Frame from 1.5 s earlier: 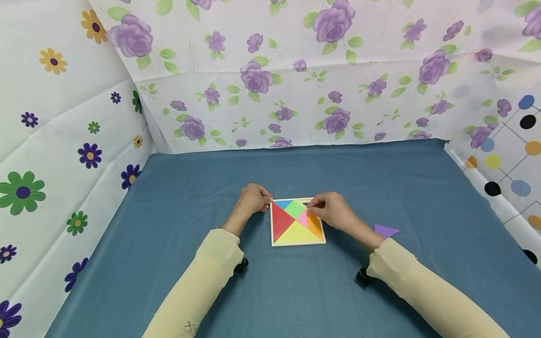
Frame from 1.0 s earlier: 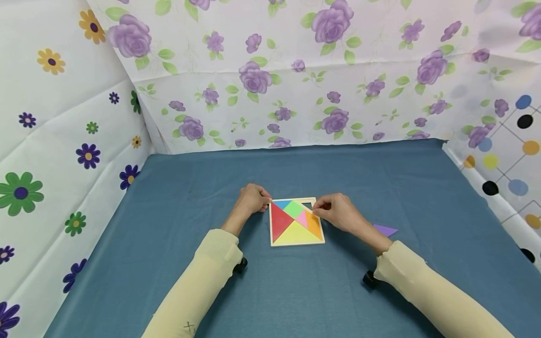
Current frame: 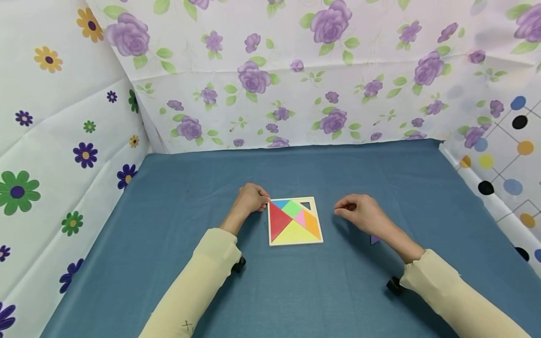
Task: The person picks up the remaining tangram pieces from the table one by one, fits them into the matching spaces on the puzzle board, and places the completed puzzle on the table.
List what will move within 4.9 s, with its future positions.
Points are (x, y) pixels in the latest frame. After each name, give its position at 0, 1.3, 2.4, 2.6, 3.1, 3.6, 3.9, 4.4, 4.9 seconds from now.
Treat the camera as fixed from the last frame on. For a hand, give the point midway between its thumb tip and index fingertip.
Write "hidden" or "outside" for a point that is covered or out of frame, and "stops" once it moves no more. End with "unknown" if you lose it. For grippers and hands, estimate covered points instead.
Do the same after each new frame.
right hand: (331, 210) (366, 212) (383, 221) (383, 223) (377, 230) (371, 233) (372, 234) (374, 235) (377, 235)

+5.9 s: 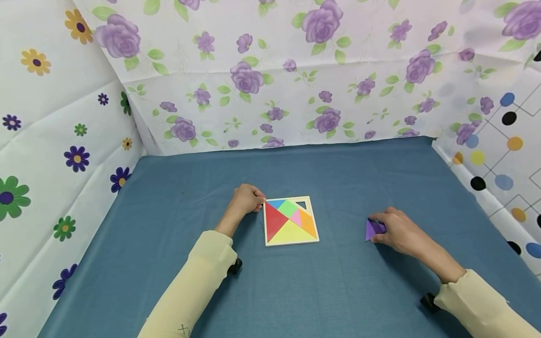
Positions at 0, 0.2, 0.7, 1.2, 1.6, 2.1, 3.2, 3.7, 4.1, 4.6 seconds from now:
purple triangle tangram piece: (374, 229) (374, 229) (373, 230) (368, 232) (365, 231) (366, 231) (365, 231) (366, 227) (365, 223) (361, 217)

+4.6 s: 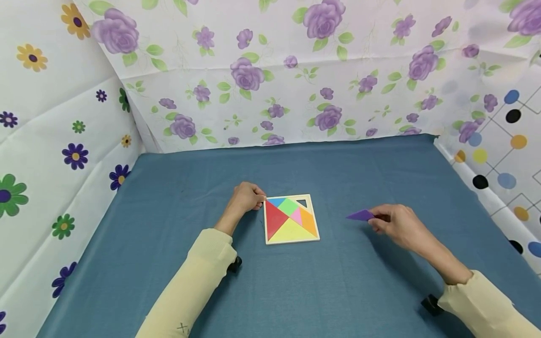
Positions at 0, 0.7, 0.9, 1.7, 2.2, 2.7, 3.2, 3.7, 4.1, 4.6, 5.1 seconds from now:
purple triangle tangram piece: (362, 216) (356, 208) (354, 206) (340, 201) (336, 199) (329, 202) (321, 199) (310, 200) (306, 199) stops
right hand: (363, 221) (356, 213) (354, 212) (345, 207) (335, 205) (326, 204) (322, 201) (312, 200) (306, 199) stops

